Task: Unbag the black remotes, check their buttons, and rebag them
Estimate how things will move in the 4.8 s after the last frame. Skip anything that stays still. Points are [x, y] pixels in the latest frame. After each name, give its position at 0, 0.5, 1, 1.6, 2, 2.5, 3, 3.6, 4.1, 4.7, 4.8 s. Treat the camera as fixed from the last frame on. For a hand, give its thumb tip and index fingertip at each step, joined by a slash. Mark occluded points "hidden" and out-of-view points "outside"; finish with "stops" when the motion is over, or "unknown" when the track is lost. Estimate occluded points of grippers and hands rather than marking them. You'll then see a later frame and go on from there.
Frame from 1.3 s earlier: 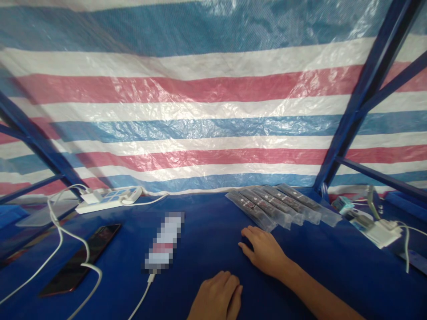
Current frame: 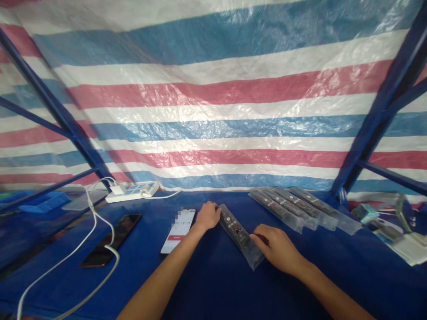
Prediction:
black remote control: [238, 234] [239, 232] [238, 231] [240, 225] [245, 228] [256, 214] [228, 239] [223, 237] stops
black remote control: [274, 209] [274, 209] [274, 209] [274, 209] [274, 209] [274, 209] [274, 209] [274, 207] [253, 217] [256, 222] [256, 221]
clear plastic sleeve: [240, 236] [240, 234] [240, 232] [237, 217] [230, 203] [218, 199] [218, 241] [214, 241] stops
clear plastic sleeve: [277, 211] [277, 211] [277, 211] [277, 211] [277, 211] [277, 211] [277, 211] [275, 208] [254, 218] [258, 223] [258, 223]
left hand: [219, 207]/[218, 209] [216, 204]/[220, 205] [218, 199]/[222, 202] [222, 177]/[221, 183] [222, 164]/[220, 171] [199, 166]/[193, 173] [209, 206]/[207, 208] [205, 196]/[205, 199] [235, 200]/[233, 200] [233, 198]/[234, 196] [236, 199]/[235, 200]
right hand: [252, 233]/[257, 245] [254, 232]/[258, 244] [255, 230]/[260, 243] [248, 253]/[257, 244] [250, 246]/[256, 246] [262, 233]/[272, 237] [241, 259]/[247, 256] [280, 216]/[288, 214] [262, 235]/[264, 245] [269, 222]/[278, 236] [271, 221]/[279, 236]

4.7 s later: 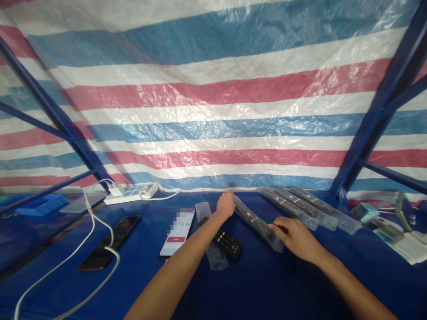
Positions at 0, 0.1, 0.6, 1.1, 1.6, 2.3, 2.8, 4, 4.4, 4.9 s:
black remote control: [256, 222] [256, 222] [261, 222] [261, 218] [270, 212] [245, 226] [245, 231] stops
black remote control: [286, 206] [286, 206] [286, 206] [286, 206] [286, 206] [286, 206] [285, 205] [269, 215] [272, 216] [269, 204]
clear plastic sleeve: [258, 224] [258, 224] [263, 224] [267, 215] [260, 167] [234, 225] [239, 224] stops
clear plastic sleeve: [289, 208] [289, 208] [289, 208] [289, 208] [289, 208] [289, 208] [287, 206] [271, 217] [274, 218] [269, 195]
left hand: [232, 199]/[234, 196] [235, 199]/[234, 201] [239, 188]/[242, 188] [245, 171]/[245, 174] [230, 130]/[230, 137] [217, 199]/[219, 202] [221, 193]/[221, 196] [245, 194]/[245, 199] [246, 189]/[249, 187] [254, 161]/[255, 166]
right hand: [269, 222]/[279, 237] [270, 222]/[279, 237] [275, 216]/[284, 231] [264, 241]/[268, 232] [271, 229]/[279, 232] [253, 242]/[260, 245] [298, 217]/[303, 219] [280, 216]/[288, 231] [287, 209]/[296, 225] [274, 226]/[280, 221]

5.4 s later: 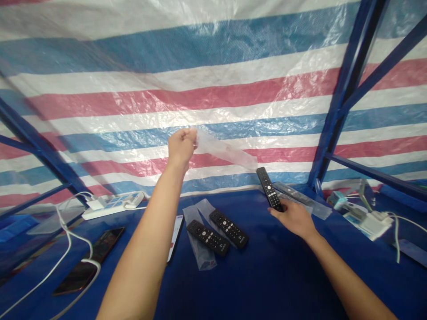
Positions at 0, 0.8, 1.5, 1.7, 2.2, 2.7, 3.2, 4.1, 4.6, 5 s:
black remote control: [270, 191] [241, 219] [244, 219] stops
black remote control: [286, 199] [286, 199] [265, 205] [259, 211] [264, 214] [264, 213] [266, 201] [271, 195] [263, 213] [263, 213]
clear plastic sleeve: [227, 151] [230, 213] [222, 206] stops
clear plastic sleeve: [289, 200] [289, 200] [264, 205] [261, 211] [266, 215] [266, 214] [263, 193] [257, 207] stops
clear plastic sleeve: [303, 201] [303, 201] [303, 201] [303, 201] [303, 201] [303, 201] [303, 201] [303, 201] [294, 196] [293, 198]
left hand: [198, 133]/[201, 138] [215, 194]/[216, 196] [238, 194]/[239, 195] [242, 195]/[241, 197] [239, 196]/[240, 192] [242, 191]/[243, 194] [250, 163]/[250, 168] [234, 191]/[234, 193] [230, 188]/[228, 189] [245, 191]/[244, 193]
right hand: [270, 208]/[276, 211] [251, 218]/[262, 223] [273, 221]/[274, 228] [267, 222]/[275, 232] [271, 207]/[280, 220] [273, 204]/[282, 218] [269, 221]/[276, 218] [272, 207]/[279, 213] [290, 202]/[301, 201] [294, 211]/[293, 217]

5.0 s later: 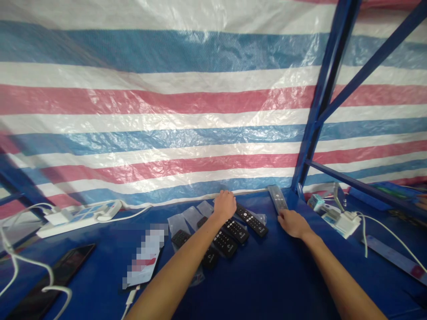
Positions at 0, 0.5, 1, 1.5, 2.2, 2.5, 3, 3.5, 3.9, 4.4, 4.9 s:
black remote control: [279, 202] [264, 211] [266, 210] [270, 209] [278, 206] [297, 190] [264, 202] [265, 208] [263, 207] stops
clear plastic sleeve: [279, 202] [266, 212] [267, 212] [270, 211] [265, 174] [261, 167] [250, 201] stops
left hand: [234, 197]/[232, 198] [242, 197]/[240, 198] [239, 194]/[239, 190] [247, 190]/[247, 187] [260, 144]/[261, 147] [234, 148]/[236, 153] [237, 189]/[234, 185] [281, 267]/[278, 271] [282, 280]/[280, 282] stops
right hand: [280, 215]/[279, 221] [274, 208]/[281, 221] [278, 204]/[283, 216] [282, 201]/[284, 213] [276, 218]/[282, 218] [293, 199]/[301, 207] [266, 211]/[273, 214] [274, 205]/[276, 209] [270, 207]/[271, 212] [269, 208]/[270, 213] [267, 211]/[271, 213]

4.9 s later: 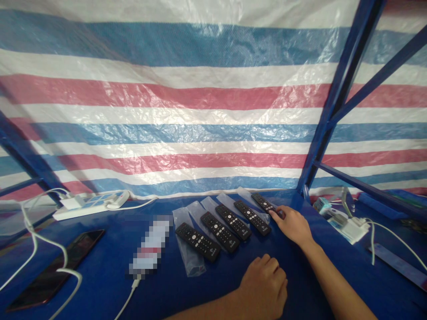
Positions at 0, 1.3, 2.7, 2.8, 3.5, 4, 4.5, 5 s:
black remote control: [266, 205] [290, 206] [300, 217] [299, 217] [289, 213] stops
clear plastic sleeve: [254, 201] [256, 199] [251, 197] [250, 197] [250, 196] [249, 196] stops
left hand: [284, 281]/[282, 282] [284, 217]/[278, 215] [265, 206]/[268, 210] [266, 206]/[269, 210] [266, 202]/[263, 206] [268, 200]/[265, 202] [267, 200]/[263, 199] [261, 202]/[265, 200]
right hand: [272, 210]/[275, 212] [293, 216]/[302, 217] [311, 226]/[315, 226] [309, 226]/[313, 225] [294, 220]/[300, 223] [293, 219]/[299, 221] [292, 219]/[298, 220] [288, 217]/[295, 220]

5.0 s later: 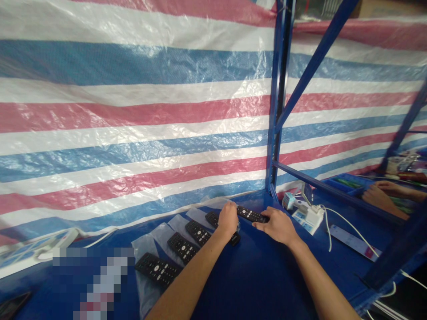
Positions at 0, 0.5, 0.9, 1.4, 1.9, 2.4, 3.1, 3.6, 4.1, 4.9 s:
black remote control: [253, 215] [249, 214] [249, 214] [249, 213] [244, 208] [244, 216] [237, 215] [236, 215] [259, 203] [260, 206]
clear plastic sleeve: [219, 205] [212, 203] [211, 203] [216, 195] [229, 197] [229, 206] [235, 213] [236, 214] [259, 203] [262, 208]
left hand: [231, 210]/[235, 208] [230, 208]/[234, 208] [229, 205]/[232, 203] [231, 207]/[234, 203] [246, 217]/[251, 215] [242, 219]/[247, 218] [257, 228]/[261, 227] [251, 287]/[253, 294] [242, 285]/[247, 291] [243, 283]/[246, 287]
right hand: [254, 222]/[261, 223] [252, 222]/[258, 223] [252, 223]/[257, 223] [249, 220]/[256, 221] [250, 218]/[255, 222] [247, 224]/[254, 225] [262, 224]/[255, 222] [243, 226]/[250, 224] [263, 208]/[270, 208] [224, 242]/[233, 234]

